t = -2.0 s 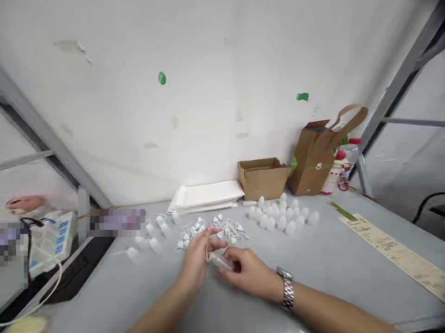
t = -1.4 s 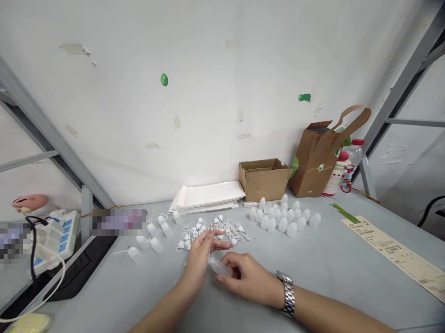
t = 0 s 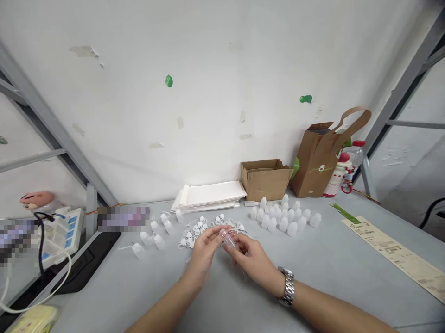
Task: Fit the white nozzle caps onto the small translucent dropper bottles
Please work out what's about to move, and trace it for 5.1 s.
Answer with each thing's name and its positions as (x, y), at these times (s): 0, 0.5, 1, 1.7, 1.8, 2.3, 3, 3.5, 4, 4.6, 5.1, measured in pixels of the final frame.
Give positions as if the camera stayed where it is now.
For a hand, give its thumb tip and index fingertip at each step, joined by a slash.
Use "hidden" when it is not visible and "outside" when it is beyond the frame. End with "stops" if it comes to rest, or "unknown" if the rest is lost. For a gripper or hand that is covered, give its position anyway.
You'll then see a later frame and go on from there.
left hand: (225, 232)/(228, 227) (223, 230)/(228, 227) (227, 233)/(230, 231) (225, 232)/(228, 230) (224, 232)/(227, 229) (225, 236)/(229, 232) (227, 234)/(231, 228) (227, 234)/(229, 233) (226, 235)/(232, 228) (229, 238)/(235, 229) (229, 240)/(236, 231)
right hand: (226, 245)/(226, 248) (227, 246)/(230, 249) (228, 249)/(236, 251) (237, 243)/(238, 247) (237, 244)/(237, 246) (238, 243)/(237, 247) (237, 246)/(234, 243) stops

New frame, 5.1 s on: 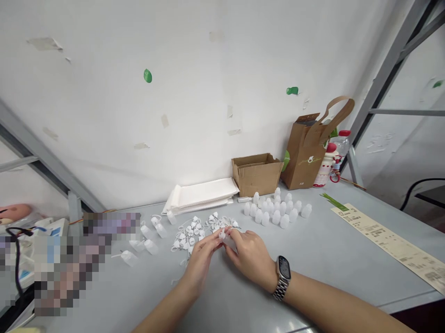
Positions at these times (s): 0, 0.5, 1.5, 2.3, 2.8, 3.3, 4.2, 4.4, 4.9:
left hand: (221, 239)/(228, 228) (220, 236)/(226, 225) (221, 233)/(223, 229) (216, 231)/(223, 222) (216, 233)/(224, 224) (214, 231)/(224, 224) stops
right hand: (231, 244)/(227, 239) (223, 244)/(223, 241) (221, 245)/(225, 243) (222, 240)/(226, 241) (225, 241)/(225, 241) stops

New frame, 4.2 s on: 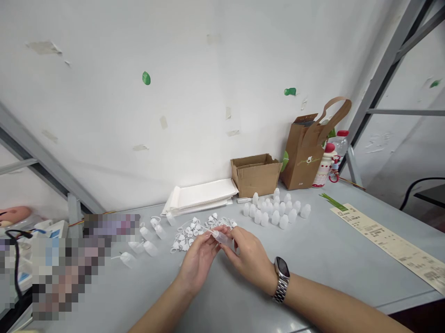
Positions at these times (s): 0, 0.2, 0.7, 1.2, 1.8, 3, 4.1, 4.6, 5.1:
right hand: (225, 243)/(224, 242) (224, 243)/(225, 244) (225, 244)/(225, 244) (223, 245)/(227, 245) (224, 246)/(226, 245) (224, 250)/(223, 245) (221, 255)/(219, 247) stops

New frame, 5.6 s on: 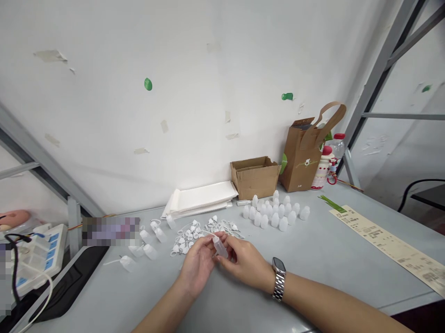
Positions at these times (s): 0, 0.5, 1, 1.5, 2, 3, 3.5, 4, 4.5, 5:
small translucent dropper bottle: (220, 247) (220, 248) (218, 250) (220, 243) (223, 243) (220, 243) (219, 246) (220, 241) (218, 240) (218, 236)
thin white plastic tether strap with ring: (211, 234) (211, 234) (207, 240) (210, 233) (212, 235) (213, 228) (213, 231) (211, 227) (206, 224) (206, 224)
left hand: (212, 236)/(221, 232) (213, 237)/(220, 233) (214, 236)/(219, 231) (213, 233)/(218, 228) (217, 237)/(224, 226) (215, 237)/(222, 223) (216, 239)/(219, 230) (218, 235)/(222, 230) (219, 235)/(223, 225) (221, 238)/(224, 225)
right hand: (220, 259)/(222, 254) (219, 260)/(222, 256) (219, 261)/(221, 257) (221, 251)/(224, 251) (223, 251)/(223, 249) (216, 250)/(226, 251) (217, 259)/(227, 257) (216, 248)/(225, 248) stops

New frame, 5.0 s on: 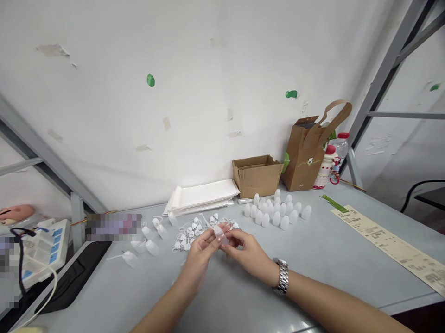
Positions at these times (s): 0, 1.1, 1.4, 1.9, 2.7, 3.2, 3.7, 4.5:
small translucent dropper bottle: (220, 234) (222, 236) (232, 219) (230, 222) (226, 226) (225, 229) (223, 232) (223, 234)
left hand: (223, 236)/(226, 223) (215, 232)/(226, 223) (214, 235)/(215, 223) (204, 238)/(203, 236) (202, 237)/(206, 235) (204, 233)/(210, 229) (199, 233)/(209, 227) (201, 228)/(208, 218)
right hand: (219, 245)/(218, 244) (219, 244)/(224, 244) (228, 227)/(232, 231) (226, 229)/(230, 233) (223, 234)/(227, 236) (223, 237)/(227, 239) (221, 240)/(225, 241) (221, 241)/(224, 241)

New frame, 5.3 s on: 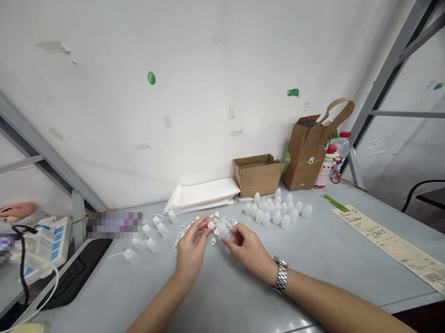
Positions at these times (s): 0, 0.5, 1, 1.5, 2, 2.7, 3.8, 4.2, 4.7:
left hand: (210, 228)/(209, 217) (214, 228)/(217, 224) (217, 227)/(219, 226) (216, 226)/(216, 227) (216, 227)/(219, 228) (216, 227)/(220, 227) (215, 225)/(218, 223) stops
right hand: (225, 240)/(232, 240) (225, 241)/(231, 240) (227, 245)/(231, 244) (229, 243)/(232, 244) (227, 244)/(231, 244) (223, 241)/(228, 243) (225, 230)/(229, 243) (219, 240)/(225, 239) (226, 230)/(223, 245)

